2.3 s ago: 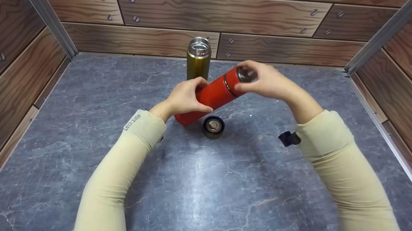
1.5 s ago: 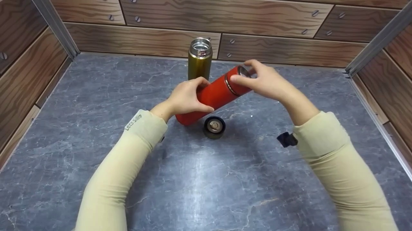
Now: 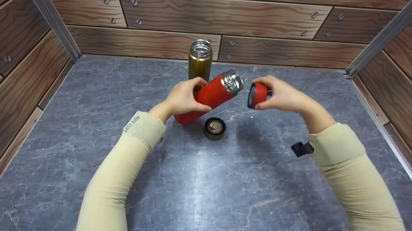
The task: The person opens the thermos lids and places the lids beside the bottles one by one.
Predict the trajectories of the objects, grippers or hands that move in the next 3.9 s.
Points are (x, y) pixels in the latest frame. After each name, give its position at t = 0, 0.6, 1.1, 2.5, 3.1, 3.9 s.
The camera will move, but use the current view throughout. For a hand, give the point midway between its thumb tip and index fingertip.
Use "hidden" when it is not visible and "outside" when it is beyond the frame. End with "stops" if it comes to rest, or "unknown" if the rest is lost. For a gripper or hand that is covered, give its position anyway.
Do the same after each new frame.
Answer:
red thermos bottle: (209, 99) (209, 98) hidden (210, 95) (230, 79) (243, 74)
red thermos lid: (259, 96) (256, 115) (252, 120) (252, 126) stops
right hand: (259, 100) (260, 118) (256, 123) (258, 120) (266, 115) (276, 116)

